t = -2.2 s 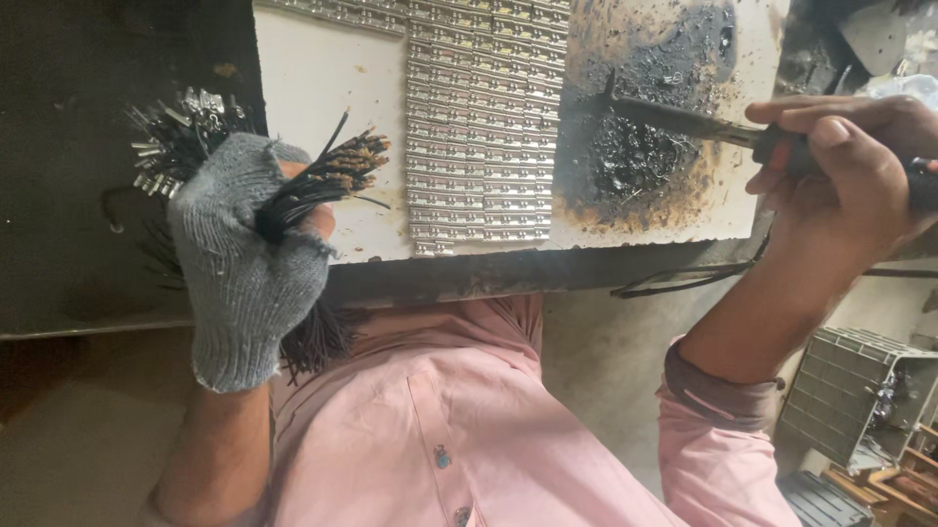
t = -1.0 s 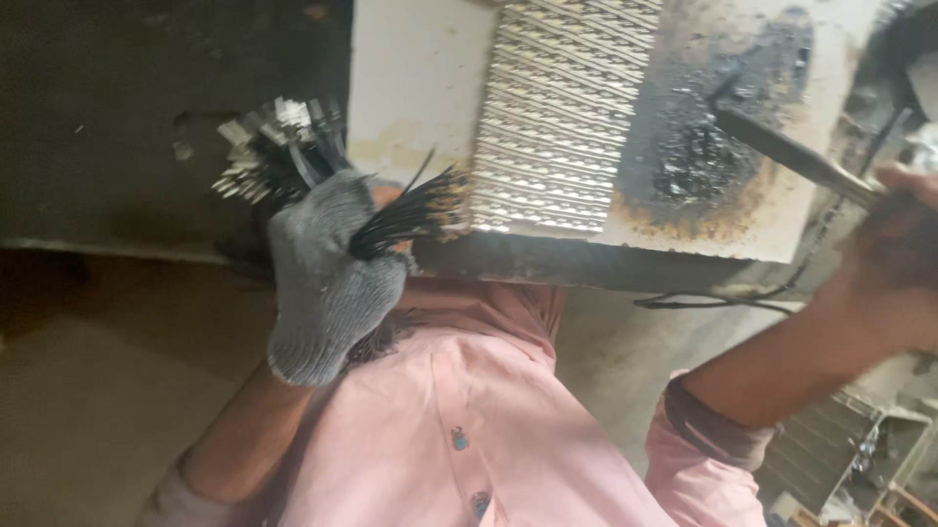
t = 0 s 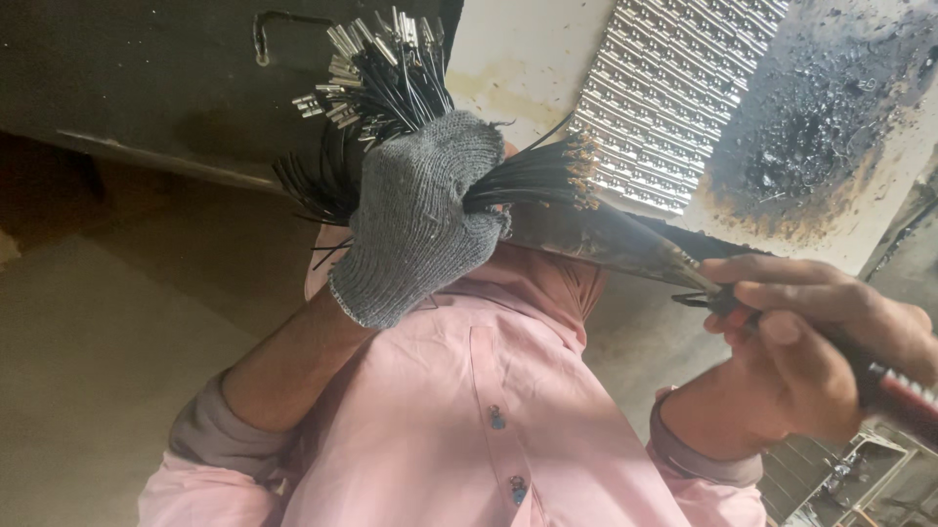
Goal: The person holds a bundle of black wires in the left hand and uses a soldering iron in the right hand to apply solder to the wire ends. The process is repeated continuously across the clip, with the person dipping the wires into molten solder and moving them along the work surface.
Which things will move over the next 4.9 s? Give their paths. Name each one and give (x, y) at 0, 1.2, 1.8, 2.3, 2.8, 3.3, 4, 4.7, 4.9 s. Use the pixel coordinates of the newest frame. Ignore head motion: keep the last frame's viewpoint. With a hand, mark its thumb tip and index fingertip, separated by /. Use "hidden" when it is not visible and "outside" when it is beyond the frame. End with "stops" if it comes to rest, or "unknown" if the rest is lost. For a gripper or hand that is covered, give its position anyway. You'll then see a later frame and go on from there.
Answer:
bundle of black wires: (478, 193) (335, 82) (486, 201) (495, 186) (493, 198) (504, 202) (514, 200) (430, 197) (274, 103)
soldering iron: (718, 296) (936, 216) (937, 202) (890, 228) (826, 263) (751, 304) (723, 300) (908, 278) (900, 257)
left hand: (493, 196)/(508, 161) (378, 82)/(380, 71) (514, 189)/(530, 164) (518, 191)/(539, 149) (512, 189)/(539, 159) (522, 205)/(537, 171) (523, 208)/(534, 163) (457, 175)/(463, 179) (346, 93)/(348, 84)
right hand: (751, 298)/(760, 290) outside outside unknown

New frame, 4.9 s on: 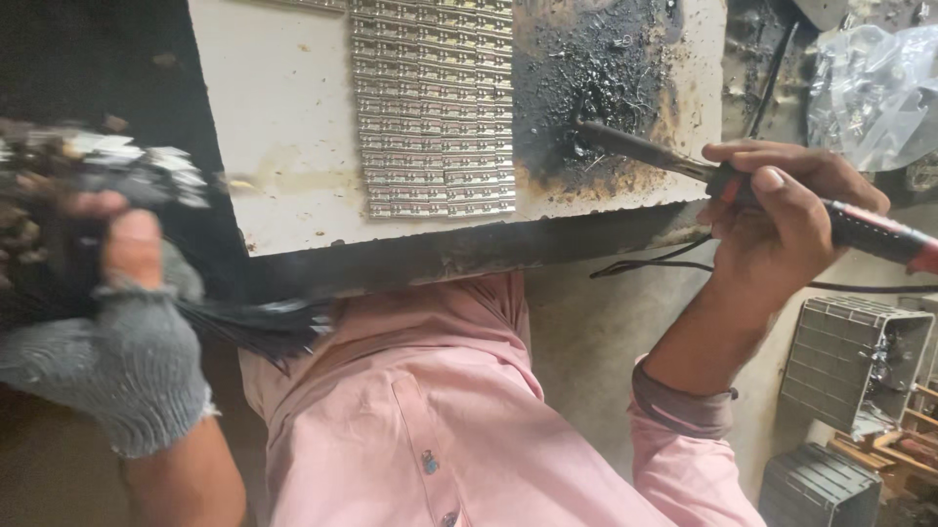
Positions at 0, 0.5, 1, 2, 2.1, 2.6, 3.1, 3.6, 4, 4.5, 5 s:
bundle of black wires: (70, 263) (238, 233) (288, 230) (308, 225) (296, 230) (261, 244) (268, 237) (261, 247) (254, 245) (117, 252) (209, 233)
soldering iron: (712, 176) (711, 163) (598, 234) (694, 261) (664, 323) (575, 445) (652, 448) (709, 253) (747, 214) (756, 200) (760, 195)
left hand: (146, 226)/(146, 218) (280, 188)/(281, 192) (309, 215)/(308, 204) (316, 218)/(306, 207) (306, 219)/(302, 216) (292, 212)/(291, 213) (298, 210)/(288, 216) (315, 216)/(295, 216) (315, 208)/(295, 207) (153, 207)/(142, 203) (263, 196)/(251, 201)
right hand: (780, 174)/(755, 171) (778, 162)/(752, 167) (630, 233)/(650, 228) (725, 344)/(715, 307) (653, 438)/(652, 393) (566, 485)/(553, 452) (594, 491)/(590, 444) (744, 320)/(740, 281) (793, 226)/(781, 225) (800, 209)/(786, 210) (810, 203)/(794, 204)

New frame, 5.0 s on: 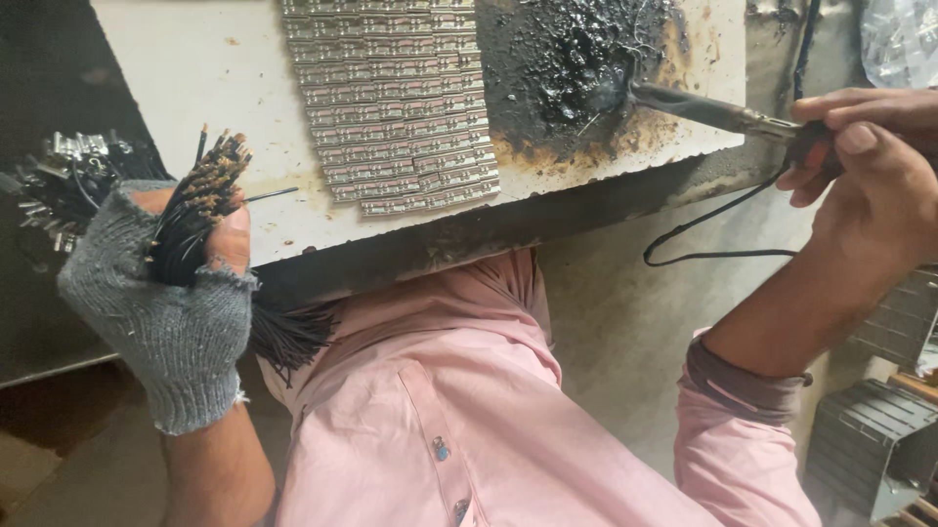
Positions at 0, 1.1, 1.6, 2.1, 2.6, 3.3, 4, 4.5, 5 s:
bundle of black wires: (177, 252) (257, 223) (270, 221) (242, 233) (146, 230) (194, 220) (273, 198) (260, 199) (143, 246)
soldering iron: (794, 133) (535, 196) (508, 215) (856, 120) (795, 120) (583, 174) (496, 204) (818, 125) (771, 140)
left hand: (227, 206)/(217, 212) (277, 213)/(255, 190) (298, 224)/(248, 171) (243, 211)/(246, 204) (168, 189)/(169, 186) (232, 175)/(232, 175) (293, 186)/(243, 141) (274, 195)/(250, 173) (158, 193)/(166, 203)
right hand: (858, 138)/(838, 140) (579, 183)/(575, 176) (544, 201)/(553, 191) (900, 164)/(871, 159) (859, 118)/(841, 116) (643, 175)/(634, 153) (540, 195)/(522, 188) (860, 137)/(844, 123) (841, 137)/(825, 134)

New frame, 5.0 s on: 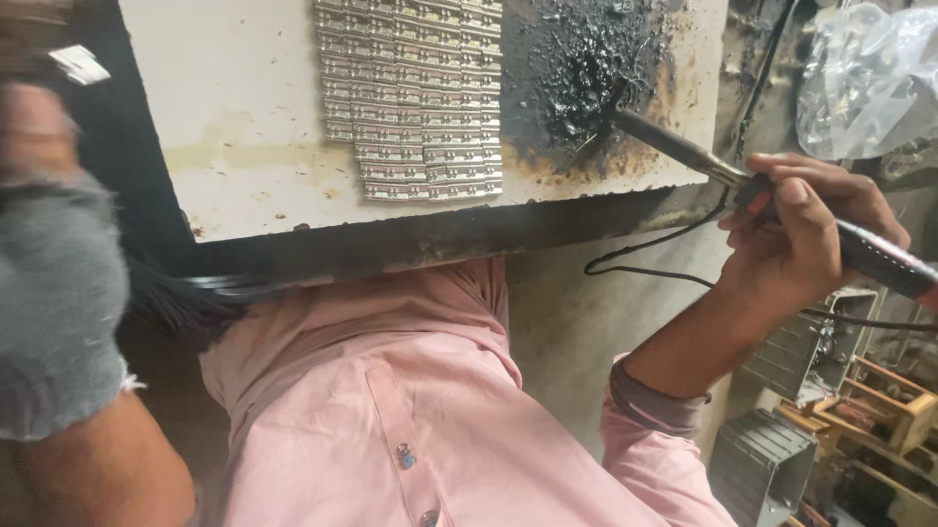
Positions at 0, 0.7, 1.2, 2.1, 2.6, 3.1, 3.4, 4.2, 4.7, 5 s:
bundle of black wires: (81, 205) (236, 137) (263, 132) (34, 193) (116, 138) (191, 88) (219, 87) (225, 89) (57, 171) (80, 128)
soldering iron: (744, 183) (560, 173) (452, 246) (750, 187) (753, 189) (726, 176) (559, 154) (608, 116) (760, 207) (766, 199)
left hand: (111, 145)/(118, 158) (275, 129)/(252, 100) (292, 145)/(247, 80) (86, 96)/(90, 101) (191, 92)/(192, 89) (220, 38)/(220, 53) (246, 75)/(226, 61) (249, 98)/(217, 51) (107, 77)/(117, 66) (136, 98)/(134, 85)
right hand: (805, 187)/(789, 184) (625, 171)/(607, 172) (515, 269)/(506, 287) (813, 191)/(804, 183) (813, 192)/(799, 201) (784, 187)/(772, 162) (622, 147)/(607, 141) (697, 131)/(675, 112) (826, 217)/(806, 210) (827, 199)/(813, 199)

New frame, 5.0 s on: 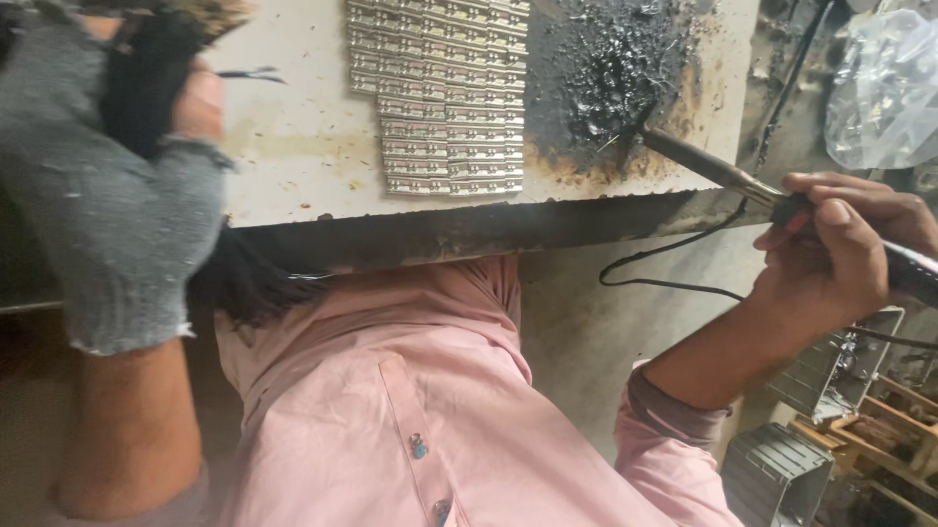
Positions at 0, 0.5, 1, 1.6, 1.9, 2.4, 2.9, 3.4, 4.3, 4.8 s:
bundle of black wires: (142, 114) (202, 91) (246, 72) (266, 71) (257, 64) (214, 82) (205, 85) (210, 87) (265, 71) (263, 72)
soldering iron: (780, 203) (783, 184) (597, 119) (561, 103) (575, 73) (798, 182) (793, 171) (798, 168) (549, 117) (489, 204)
left hand: (192, 89)/(191, 76) (248, 53)/(263, 47) (273, 58)/(260, 50) (292, 75)/(256, 44) (284, 62)/(236, 26) (232, 52)/(225, 62) (242, 65)/(233, 75) (250, 58)/(237, 71) (283, 73)/(256, 54) (291, 76)/(257, 52)
right hand: (841, 205)/(827, 205) (817, 197)/(790, 185) (668, 117)/(643, 120) (610, 86)/(602, 89) (663, 81)/(651, 87) (873, 202)/(847, 187) (858, 179)/(841, 179) (858, 180)/(837, 171) (605, 114)/(588, 130) (569, 214)/(535, 205)

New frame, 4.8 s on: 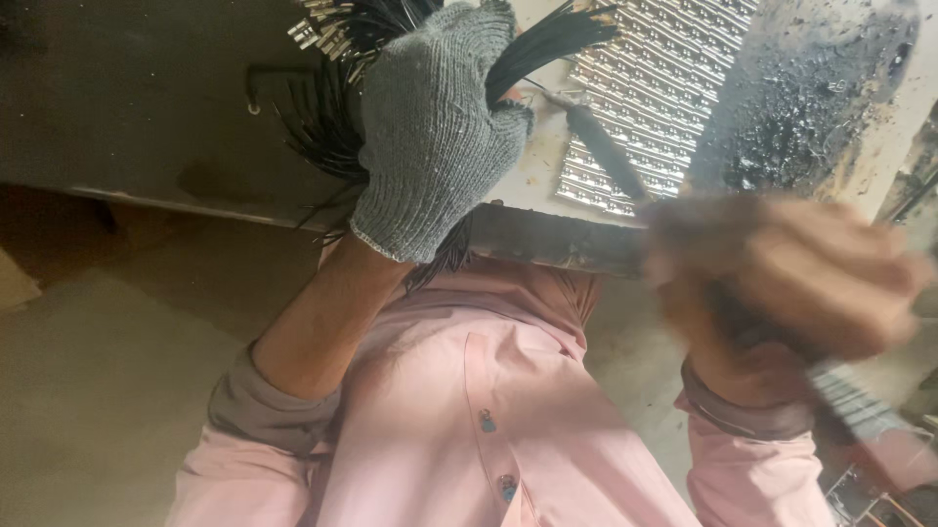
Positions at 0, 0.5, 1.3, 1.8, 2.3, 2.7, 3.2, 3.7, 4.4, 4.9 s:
bundle of black wires: (500, 79) (487, 82) (423, 62) (467, 42) (488, 25) (514, 36) (517, 33) (488, 27) (438, 36) (448, 11)
soldering iron: (671, 242) (924, 289) (928, 268) outside (838, 204) (784, 144) (715, 163) outside (931, 275) (936, 261)
left hand: (519, 87)/(504, 63) (494, 67)/(494, 72) (482, 54)/(489, 57) (520, 31)/(525, 32) outside/(538, 6) (537, 37)/(522, 34) (530, 46)/(524, 15) (510, 6)/(525, 7) (489, 24)/(502, 21) (509, 12)/outside
right hand: (751, 270)/(720, 254) outside outside outside outside (849, 156)/(843, 153) (798, 177)/(790, 168) outside outside outside

